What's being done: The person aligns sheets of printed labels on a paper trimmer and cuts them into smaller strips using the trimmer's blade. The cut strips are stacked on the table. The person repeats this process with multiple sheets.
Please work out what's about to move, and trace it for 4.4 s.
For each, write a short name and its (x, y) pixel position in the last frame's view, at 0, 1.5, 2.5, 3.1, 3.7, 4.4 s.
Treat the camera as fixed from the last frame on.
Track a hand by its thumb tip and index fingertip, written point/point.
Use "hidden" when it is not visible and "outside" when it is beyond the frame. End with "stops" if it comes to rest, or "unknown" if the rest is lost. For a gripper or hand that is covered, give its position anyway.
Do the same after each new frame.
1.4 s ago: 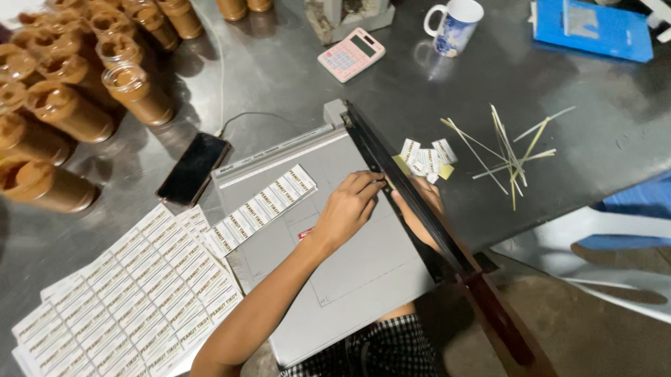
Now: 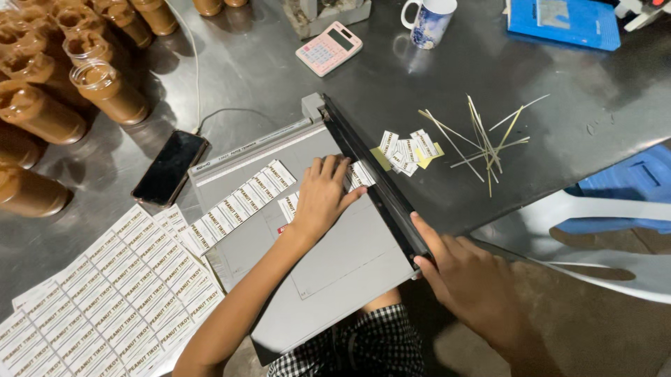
left hand: (363, 192)/(346, 161) (358, 188)/(348, 165) (356, 181)/(352, 166) stops
right hand: (417, 261)/(417, 210) (411, 266)/(411, 223) (420, 268)/(424, 227) (416, 189)/(418, 171) (424, 190)/(432, 161) (410, 265)/(407, 226)

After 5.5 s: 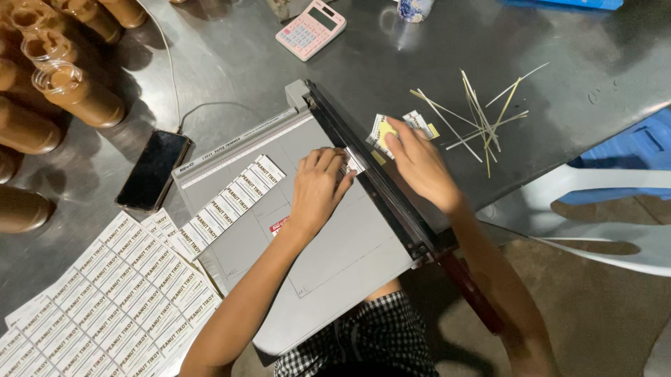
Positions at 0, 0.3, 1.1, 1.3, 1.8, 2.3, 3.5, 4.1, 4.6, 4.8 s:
strip of printed labels: (333, 172) (334, 173) (335, 175) (339, 170) (342, 169) (341, 173) (341, 171) stops
right hand: (388, 137)/(390, 120) (401, 247)/(405, 193) (428, 265)/(419, 222) (437, 267)/(427, 216) (428, 248)/(424, 204) (441, 265)/(433, 212) (431, 287)/(425, 248) (441, 283)/(436, 238) (436, 286)/(434, 249) (436, 288)/(435, 252)

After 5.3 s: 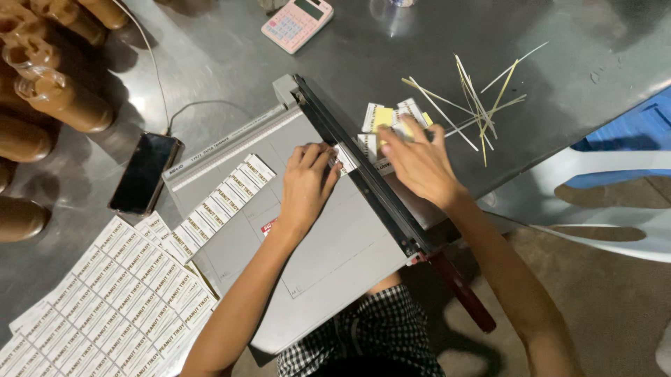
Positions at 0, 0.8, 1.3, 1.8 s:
right hand: (386, 149)/(376, 130) (421, 274)/(417, 219) (425, 274)/(414, 226) (421, 268)/(412, 229)

